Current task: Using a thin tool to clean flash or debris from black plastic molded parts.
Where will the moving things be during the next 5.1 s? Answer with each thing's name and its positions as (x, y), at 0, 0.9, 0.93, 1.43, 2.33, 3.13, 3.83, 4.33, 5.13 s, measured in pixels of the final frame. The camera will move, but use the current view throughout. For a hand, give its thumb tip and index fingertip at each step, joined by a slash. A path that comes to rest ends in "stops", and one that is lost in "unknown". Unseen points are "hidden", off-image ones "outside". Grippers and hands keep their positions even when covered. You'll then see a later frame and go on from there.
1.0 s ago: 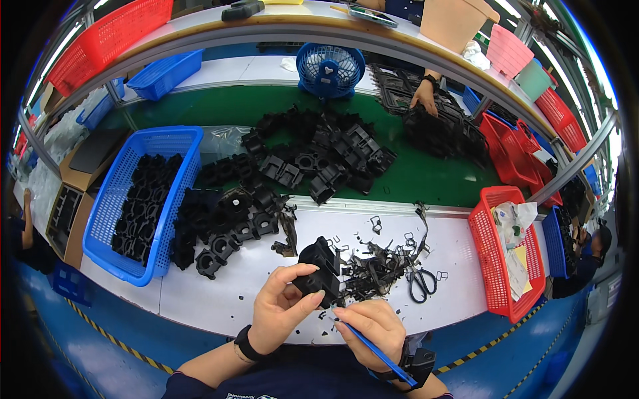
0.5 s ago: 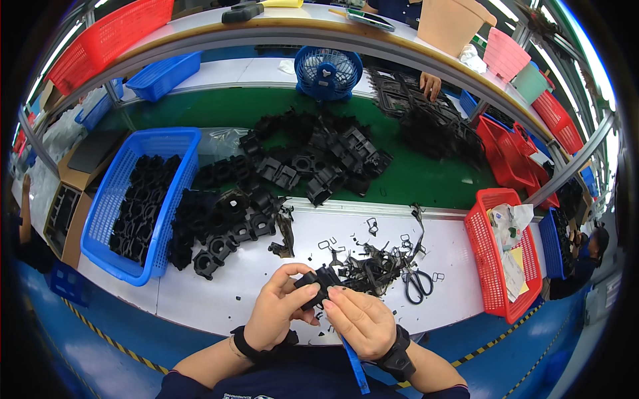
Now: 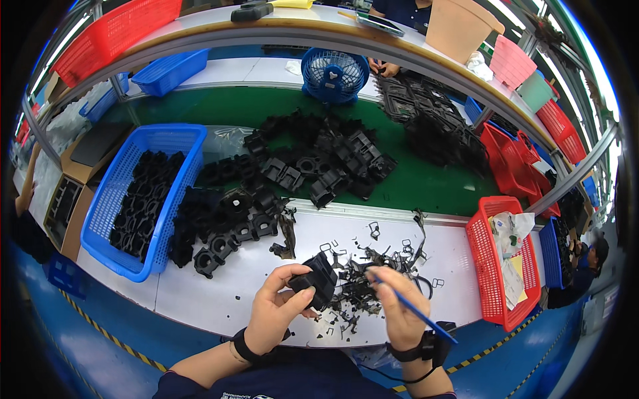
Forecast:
black plastic molded part: (316, 281) (313, 281) (312, 281) (317, 288) (315, 295) (309, 305) (318, 306) (317, 307) (324, 293)
thin blue trimming tool: (413, 309) (356, 362) (355, 361) (349, 367) (382, 351) (389, 356) (373, 365) (413, 316) (389, 326)
left hand: (311, 291)/(309, 272) (318, 305)/(312, 278) (318, 304)/(312, 277) (315, 291)/(312, 273) (312, 302)/(313, 272) (304, 305)/(312, 279) (313, 301)/(329, 295) (315, 305)/(323, 289) (296, 293)/(309, 268)
right hand: (376, 291)/(378, 276) (338, 332)/(332, 318) (338, 333)/(330, 318) (340, 324)/(330, 309) (344, 322)/(345, 305) (348, 338)/(350, 326) (352, 319)/(348, 307) (383, 289)/(385, 274) (356, 301)/(355, 285)

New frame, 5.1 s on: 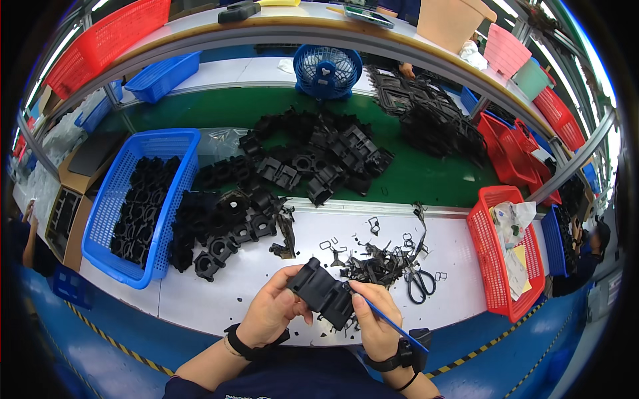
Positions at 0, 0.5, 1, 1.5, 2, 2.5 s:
black plastic molded part: (323, 292) (308, 306) (312, 309) (310, 304) (300, 289) (301, 292)
left hand: (294, 293)/(307, 267) (302, 293)/(310, 272) (303, 292)/(310, 268) (265, 280)/(313, 271) (263, 269)/(302, 277) (267, 270)/(304, 285)
right hand: (355, 299)/(354, 283) (359, 310)/(359, 295) (365, 308)/(363, 291) (358, 308)/(358, 293) (356, 312)/(357, 299) (343, 322)/(342, 309)

